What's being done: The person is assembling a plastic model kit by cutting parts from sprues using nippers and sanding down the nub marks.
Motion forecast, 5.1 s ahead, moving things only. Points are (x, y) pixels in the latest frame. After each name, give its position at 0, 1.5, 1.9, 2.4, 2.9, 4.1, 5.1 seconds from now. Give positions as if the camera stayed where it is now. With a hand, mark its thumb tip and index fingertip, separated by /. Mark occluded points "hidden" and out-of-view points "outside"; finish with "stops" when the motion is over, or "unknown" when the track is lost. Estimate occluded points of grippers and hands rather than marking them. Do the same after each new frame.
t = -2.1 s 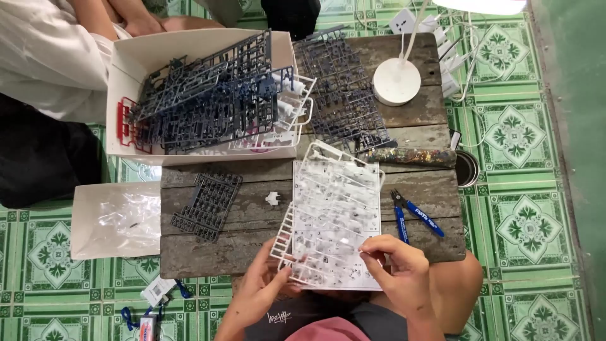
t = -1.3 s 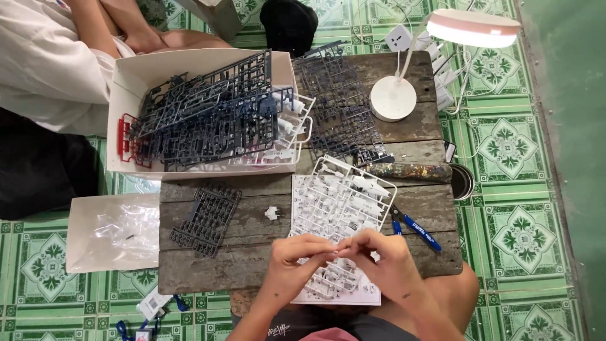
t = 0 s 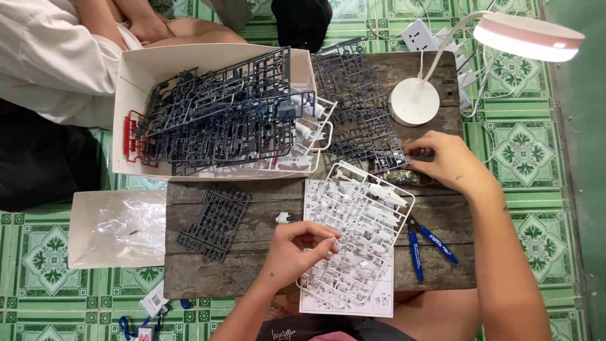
black sanding stick: hidden (462, 136) (421, 190) (389, 212) (390, 210) (376, 220) (392, 268)
tiny white model part: (338, 242) (376, 218) (376, 213) (374, 210) (374, 214) (374, 217) (375, 222)
left hand: (332, 241)/(335, 242) (375, 221)/(378, 220) (374, 217)/(374, 209) (371, 217)/(375, 204) (370, 217)/(372, 211) (369, 221)/(373, 217) (372, 224)/(372, 220)
right hand: (412, 164)/(403, 151) (486, 145)/(482, 127) (411, 229)/(408, 214) (389, 247)/(391, 216) (395, 248)/(397, 218) (373, 257)/(382, 224) (398, 258)/(392, 255)

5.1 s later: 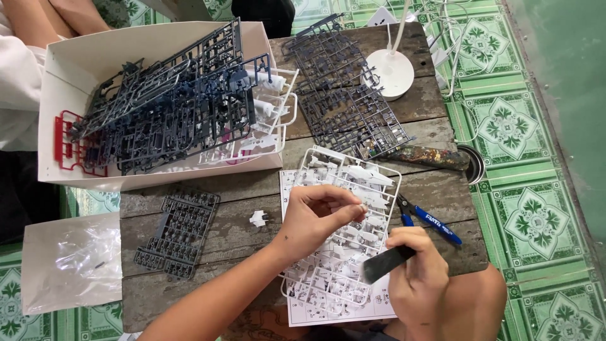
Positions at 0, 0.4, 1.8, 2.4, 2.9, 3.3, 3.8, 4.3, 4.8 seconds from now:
black sanding stick: (393, 260) (362, 263) (413, 299) (427, 298) (427, 297) (426, 300) (424, 232) (380, 213) (374, 211)
tiny white model part: (365, 207) (368, 218) (378, 249) (381, 250) (380, 254) (381, 255) (375, 231) (375, 229) (372, 224)
left hand: (362, 210)/(361, 206) (365, 220)/(368, 217) (375, 250)/(377, 245) (375, 257)/(375, 247) (375, 257)/(376, 249) (378, 257)/(377, 251) (371, 238)/(369, 229) (369, 233)/(366, 228) (371, 230)/(360, 223)
right hand: (397, 248)/(390, 245) (388, 255)/(373, 218) (380, 251)/(381, 243) (388, 253)/(382, 243) (386, 256)/(382, 247) (386, 257)/(382, 249) (410, 253)/(419, 211) (383, 258)/(392, 221) (378, 256)/(383, 220)

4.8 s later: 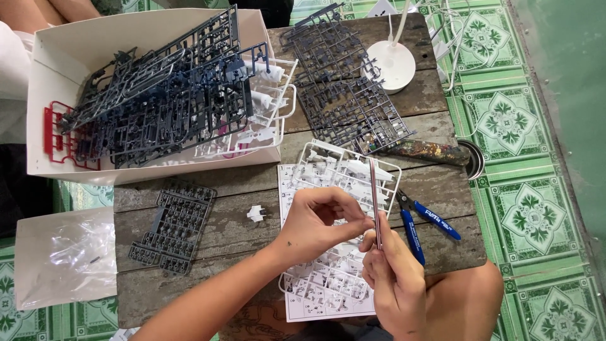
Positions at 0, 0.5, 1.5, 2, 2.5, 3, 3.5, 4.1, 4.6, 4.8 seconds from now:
white plastic sprue: (340, 220) (340, 220) (340, 220) (333, 225) (364, 251) (438, 171) (386, 90) (360, 112) (352, 114) (352, 114)
black sanding stick: (376, 208) (373, 209) (438, 133) (439, 127) stops
left hand: (371, 226)/(359, 219) (368, 218)/(358, 214) (307, 243)/(309, 237) (291, 281)/(291, 275) (291, 277)/(290, 278) (319, 273)/(315, 264) (305, 262)/(306, 249) (318, 257)/(318, 253) (319, 262)/(315, 253) (303, 272)/(300, 255)
right hand: (378, 252)/(384, 216) (376, 251)/(380, 215) (454, 148)/(443, 131) (375, 221)/(405, 173) (406, 249)/(395, 218) (480, 187)/(467, 160) (431, 80)/(434, 40) (386, 110)/(385, 81) (417, 236)/(421, 211) (406, 247)/(413, 216)

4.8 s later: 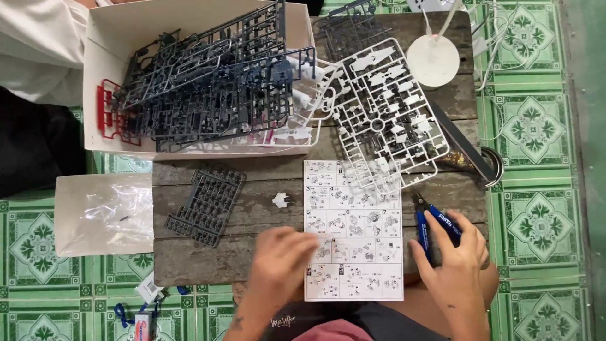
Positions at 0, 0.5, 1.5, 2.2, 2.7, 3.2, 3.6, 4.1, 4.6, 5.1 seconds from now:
blue-handled nippers: (431, 224) (436, 238) (417, 243) (425, 240) (428, 241) (425, 244) (420, 244) (419, 249) (417, 252) (413, 251)
small gray plastic sprue: (206, 205) (207, 206) (337, 246) (350, 253) (352, 257) (351, 236) (350, 239) (351, 243) (347, 247) (345, 251)
left hand: (318, 255)/(317, 241) (223, 227)/(188, 196) (333, 278)/(326, 240) (350, 292)/(336, 241) (354, 302)/(336, 247) (346, 292)/(296, 205) (335, 272)/(292, 215) (334, 278)/(304, 232) (327, 292)/(300, 251) (325, 299)/(293, 261)
right hand: (413, 244)/(424, 216) (425, 250)/(439, 220) (395, 249)/(393, 244) (404, 250)/(395, 230) (409, 252)/(397, 232) (404, 248)/(402, 228) (401, 248)/(398, 229) (401, 257)/(395, 240) (400, 262)/(395, 244) (396, 259)/(393, 244)

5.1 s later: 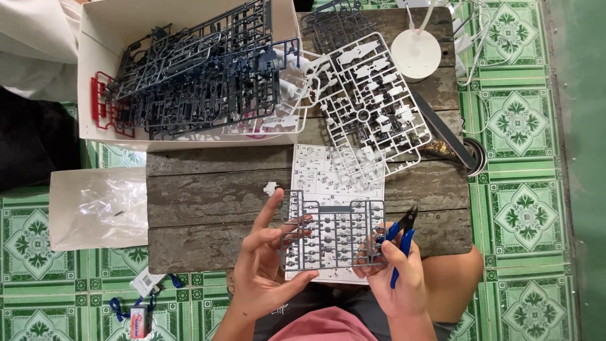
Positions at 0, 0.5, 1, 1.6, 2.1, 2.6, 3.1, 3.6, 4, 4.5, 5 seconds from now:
blue-handled nippers: (401, 234) (425, 239) (441, 235) (414, 264) (385, 276) (449, 253) (434, 249) (423, 241) (404, 228) (405, 232) (406, 235)
small gray plastic sprue: (334, 233) (350, 231) (363, 222) (352, 213) (355, 218) (359, 233) (359, 239) (354, 234) (340, 219) (340, 223) (340, 224)
left hand: (315, 274)/(283, 236) (307, 254)/(292, 204) (314, 251)/(314, 223) (317, 248)/(314, 219) (314, 252)/(313, 225) (312, 264)/(312, 235) (312, 266)/(314, 239) (310, 260)/(310, 229) (299, 239)/(296, 212) stops
right hand: (384, 242)/(381, 229) (407, 241)/(407, 225) (420, 233)/(419, 220) (423, 274)/(392, 254) (387, 279)/(364, 274) (433, 250)/(434, 232) (410, 251)/(412, 232) (398, 245)/(402, 230) (383, 231)/(388, 217) (385, 236)/(387, 220) (388, 242)/(387, 223)

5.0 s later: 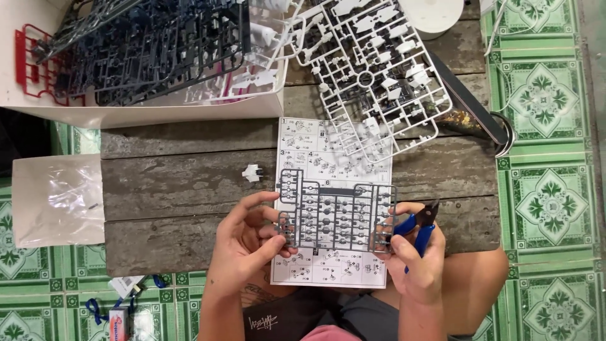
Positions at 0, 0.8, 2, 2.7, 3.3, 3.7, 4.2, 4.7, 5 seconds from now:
blue-handled nippers: (419, 228) (419, 231) (421, 228) (457, 225) (440, 190) stops
small gray plastic sprue: (336, 215) (334, 217) (336, 217) (323, 198) (325, 191) (324, 191) (326, 190) (327, 191) (329, 195)
left hand: (284, 236)/(277, 197) (282, 236)/(276, 198) (287, 247)/(276, 200) (288, 227)/(284, 197) (287, 217)/(285, 189) (285, 214)/(280, 186) (287, 213)/(282, 184) (287, 213)/(284, 185) (288, 217)/(287, 188)
right hand: (396, 236)/(395, 213) (395, 237)/(395, 216) (397, 234)/(397, 202) (455, 239)/(444, 213) (404, 214)/(411, 201) (368, 225)/(366, 215) (369, 223)/(359, 219) (372, 220)/(367, 217) (370, 225)/(369, 221)

